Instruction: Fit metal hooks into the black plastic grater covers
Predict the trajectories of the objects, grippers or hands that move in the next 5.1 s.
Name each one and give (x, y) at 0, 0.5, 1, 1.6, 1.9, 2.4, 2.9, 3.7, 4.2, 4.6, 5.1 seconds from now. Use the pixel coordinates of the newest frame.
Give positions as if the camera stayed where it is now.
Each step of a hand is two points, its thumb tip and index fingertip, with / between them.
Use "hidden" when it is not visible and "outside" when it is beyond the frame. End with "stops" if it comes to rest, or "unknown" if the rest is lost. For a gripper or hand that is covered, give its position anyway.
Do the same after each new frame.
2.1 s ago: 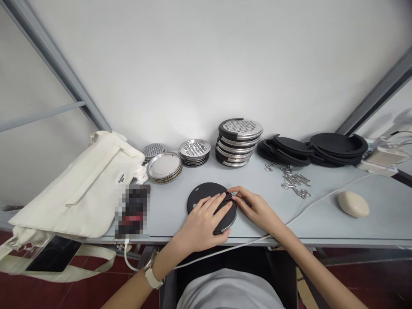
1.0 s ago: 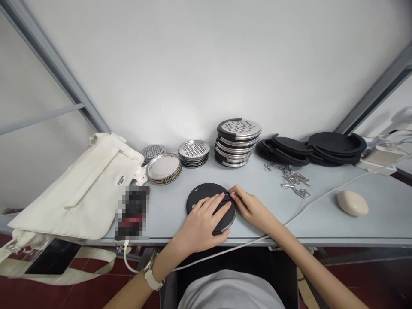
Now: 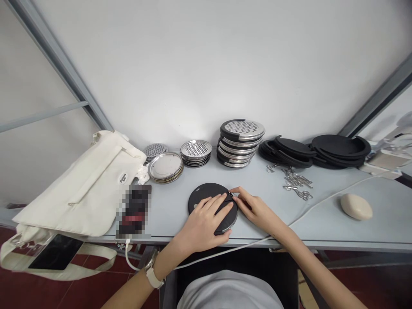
small metal hook: (234, 196) (234, 196) (234, 196) (235, 197) (235, 196) (236, 198) (237, 198) (241, 199) (240, 196) (237, 199) (234, 195)
right hand: (235, 199)/(228, 194) (235, 198)/(229, 195) (235, 199)/(230, 195) (236, 199)/(230, 194) (236, 199)/(230, 195) (235, 201)/(231, 196) (235, 201)/(231, 197) (237, 197)/(239, 202) (239, 196)/(237, 199) (235, 200)/(229, 199) (239, 197)/(228, 192)

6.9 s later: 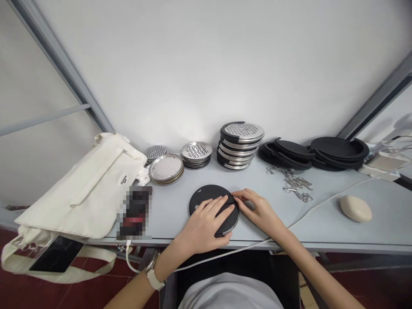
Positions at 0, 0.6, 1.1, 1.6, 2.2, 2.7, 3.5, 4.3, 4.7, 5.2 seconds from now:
right hand: (238, 200)/(231, 197) (238, 201)/(230, 195) (237, 200)/(231, 195) (237, 201)/(231, 196) (237, 201)/(232, 198) (240, 198)/(236, 197) (239, 198)/(241, 200) (238, 198)/(237, 200) (241, 195)/(243, 201) (241, 197)/(235, 195)

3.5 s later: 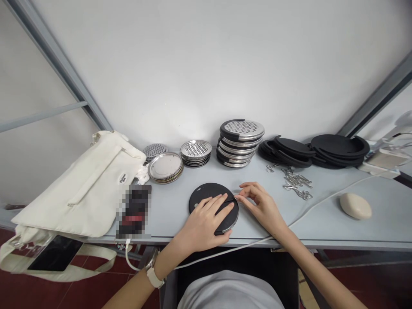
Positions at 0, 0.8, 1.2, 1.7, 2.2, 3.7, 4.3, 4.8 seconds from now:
right hand: (239, 196)/(241, 198) (238, 196)/(237, 198) (241, 193)/(243, 199) (241, 195)/(235, 194) (240, 195)/(234, 194) (236, 200)/(231, 195) stops

